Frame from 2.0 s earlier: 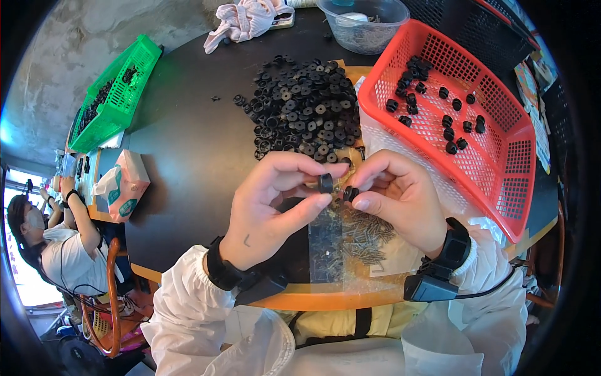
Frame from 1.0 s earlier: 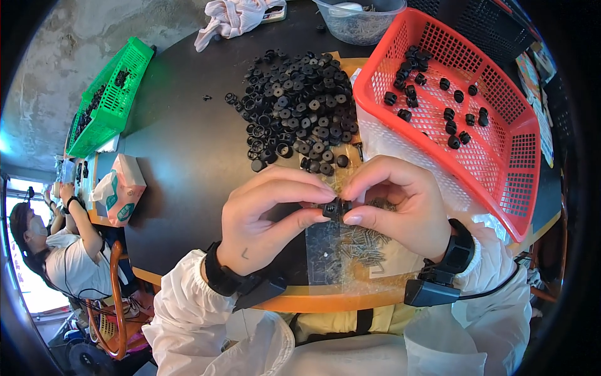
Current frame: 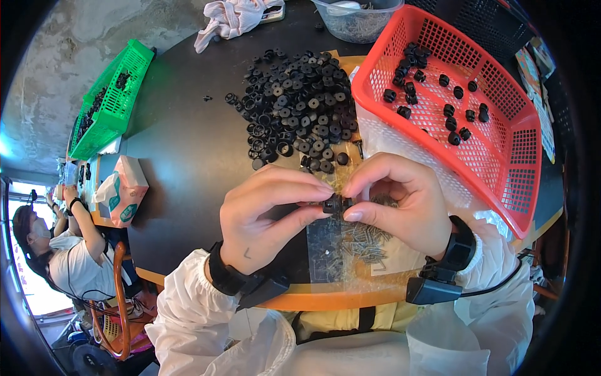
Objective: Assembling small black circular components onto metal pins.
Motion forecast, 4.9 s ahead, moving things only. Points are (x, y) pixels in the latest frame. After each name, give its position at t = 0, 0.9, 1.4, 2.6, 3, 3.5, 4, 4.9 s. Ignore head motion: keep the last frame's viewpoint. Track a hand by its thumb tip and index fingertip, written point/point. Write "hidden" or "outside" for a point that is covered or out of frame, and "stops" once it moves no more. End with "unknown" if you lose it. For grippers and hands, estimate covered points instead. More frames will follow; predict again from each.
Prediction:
black round cap: (331, 204) (334, 205) (332, 208) (338, 224) (339, 233) (342, 254) (355, 242) hidden
black wheel disc with pin: (346, 203) (349, 202) (342, 212) (346, 228) (349, 236) (352, 257) (360, 241) hidden
left hand: (322, 216)/(322, 191) (327, 217)/(332, 189) (329, 218)/(327, 191) (325, 223)/(336, 213) (339, 235)/(339, 221) (346, 270)/(347, 243) (331, 245)/(350, 226) (334, 233)/(345, 220)
right hand: (346, 217)/(347, 193) (348, 214)/(351, 189) (347, 229)/(350, 203) (345, 240)/(330, 215) (349, 250)/(332, 226) (351, 277)/(332, 246) (352, 240)/(336, 227) (357, 220)/(349, 193)

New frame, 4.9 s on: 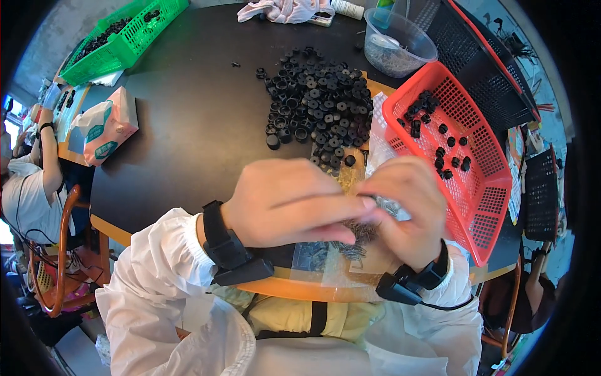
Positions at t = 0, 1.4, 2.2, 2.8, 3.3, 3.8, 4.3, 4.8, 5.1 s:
small black wheel disc: hidden (360, 152) (354, 181) (356, 187) (368, 172) (351, 178) (356, 172) (347, 184) (348, 187)
thin metal pin: hidden hidden (347, 183) (349, 185) (359, 171) (360, 179) hidden hidden hidden
black round cap: hidden hidden hidden hidden hidden (292, 138) (336, 169) (337, 183) (338, 187)
left hand: (341, 219)/(366, 205) (334, 200)/(342, 189) (332, 186)/(341, 176) (332, 189)/(338, 168) (305, 156)/(304, 132) (292, 147)/(294, 127) (328, 181)/(345, 156) (325, 191)/(336, 170) (327, 192)/(337, 173)
right hand: (358, 215)/(364, 187) (366, 160)/(357, 134) (352, 192)/(358, 166) (351, 199)/(364, 178) (362, 188)/(368, 165) (352, 190)/(355, 170) (353, 185)/(359, 166) (347, 195)/(353, 173) (348, 198)/(354, 177)

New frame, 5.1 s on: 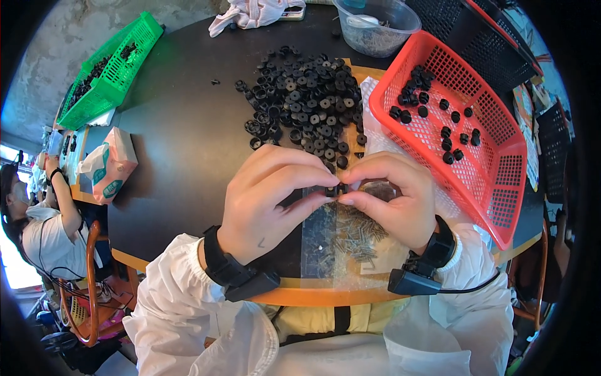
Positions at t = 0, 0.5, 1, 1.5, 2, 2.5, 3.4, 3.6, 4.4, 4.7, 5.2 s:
small black wheel disc: (342, 189) (344, 193) (345, 198) (343, 207) (344, 220) hidden hidden hidden hidden hidden hidden
black round cap: (332, 191) (332, 195) (333, 199) (335, 207) (336, 220) hidden hidden hidden hidden hidden hidden
small black wheel disc: hidden hidden hidden hidden hidden (338, 147) (347, 174) (344, 175) (354, 165) (347, 174) (341, 178)
thin metal pin: hidden hidden hidden hidden hidden hidden (334, 172) (336, 180) (346, 166) (338, 174) (350, 176)
black round cap: hidden hidden hidden hidden hidden hidden hidden hidden hidden (267, 145) (303, 163)
left hand: (322, 197)/(325, 178) (326, 204)/(325, 182) (331, 209)/(324, 185) (327, 210)/(333, 194) (321, 210)/(335, 204) (273, 152)/(277, 139) (320, 181)/(324, 171) (320, 186)/(326, 176) (294, 176)/(288, 134) (271, 158)/(265, 134) (298, 177)/(297, 148)
right hand: (344, 200)/(346, 178) (344, 205)/(349, 181) (344, 212)/(352, 187) (337, 225)/(332, 186) (341, 235)/(331, 208) (371, 181)/(354, 153) (352, 185)/(345, 161) (349, 188)/(345, 164) (354, 182)/(349, 159) (352, 185)/(347, 163) (346, 192)/(342, 168)

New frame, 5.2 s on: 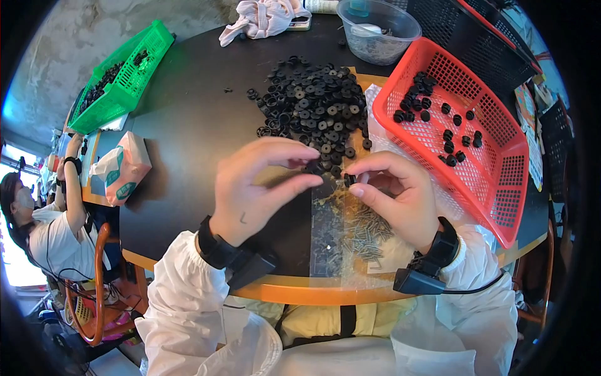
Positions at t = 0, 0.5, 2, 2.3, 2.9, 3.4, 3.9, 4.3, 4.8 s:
small black wheel disc: (349, 180) (349, 188) (354, 190) (349, 192) (352, 212) (355, 215) (359, 220) (347, 207) (348, 194)
black round cap: (313, 166) (340, 187) (342, 191) (342, 190) (344, 211) (346, 214) (353, 222) (340, 209) (341, 196)
left hand: (308, 181)/(307, 152) (329, 203)/(322, 135) (334, 204)/(316, 128) (332, 202)/(323, 139) (337, 224)/(342, 191) (336, 227)/(350, 200) (334, 233)/(348, 205) (330, 219)/(342, 197) (331, 204)/(335, 187)
right hand: (354, 194)/(350, 171) (352, 197)/(349, 176) (353, 202)/(357, 182) (347, 206)/(346, 163) (355, 219)/(337, 160) (352, 222)/(336, 176) (357, 225)/(344, 190) (351, 218)/(337, 182) (358, 197)/(346, 179)

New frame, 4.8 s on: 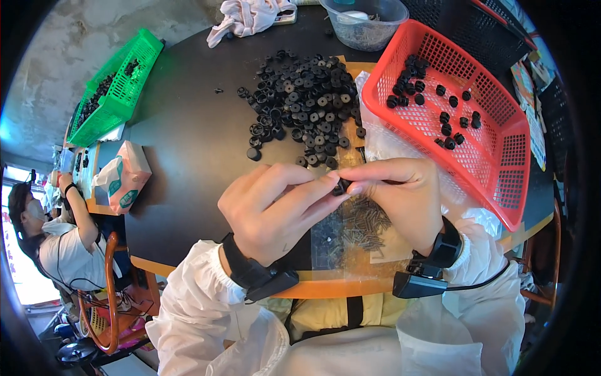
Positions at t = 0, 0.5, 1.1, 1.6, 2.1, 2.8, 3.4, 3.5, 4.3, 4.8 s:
small black wheel disc: (344, 185) (345, 174) (353, 175) (396, 129) (454, 56) (445, 13) (457, 32) (456, 25) (485, 25) (515, 69)
black round cap: (337, 188) (339, 176) (346, 178) (390, 130) (427, 45) (426, 11) (439, 28) (438, 20) (465, 13) (506, 64)
left hand: (328, 197)/(330, 179) (335, 189)/(335, 166) (342, 187)/(343, 164) (366, 143)/(368, 122) (390, 67)/outside (413, 33)/outside (408, 42)/outside (413, 40)/outside (468, 50)/outside (491, 94)/(499, 11)
right hand: (355, 187)/(341, 171) (354, 178)/(341, 164) (357, 176)/(355, 164) (396, 99)/(386, 129) outside/(439, 84) outside/(412, 6) outside/(440, 36) outside/(444, 37) unknown

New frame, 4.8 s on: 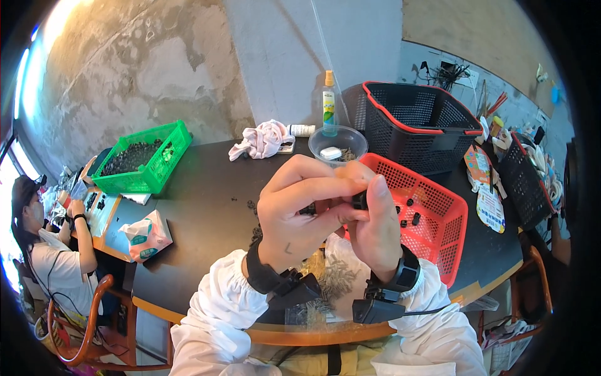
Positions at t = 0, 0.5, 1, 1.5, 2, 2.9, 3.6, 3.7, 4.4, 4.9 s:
small black wheel disc: (363, 200) (359, 200) (354, 228) (364, 235) (341, 245) hidden hidden hidden hidden hidden
black round cap: (358, 200) (350, 198) (344, 225) (356, 232) (341, 237) hidden hidden hidden hidden hidden
small black wheel disc: hidden hidden hidden hidden hidden hidden (298, 242) (301, 247) (316, 265) (310, 271)
left hand: (362, 211)/(354, 180) (352, 207)/(353, 179) (353, 248)/(346, 213) (357, 265)/(364, 217) (317, 267)/(333, 182) (285, 256)/(284, 250) (292, 288)/(293, 280) (292, 285)/(293, 277) (302, 270)/(302, 260) (300, 278)/(304, 270)
right hand: (376, 167)/(334, 196) (388, 188)/(332, 198) (369, 225)/(311, 211) (365, 243)/(343, 244) (320, 270)/(332, 238) (310, 232)/(304, 221) (304, 249)/(301, 235) (306, 255)/(302, 240) (312, 275)/(316, 260) (309, 280)/(312, 264)

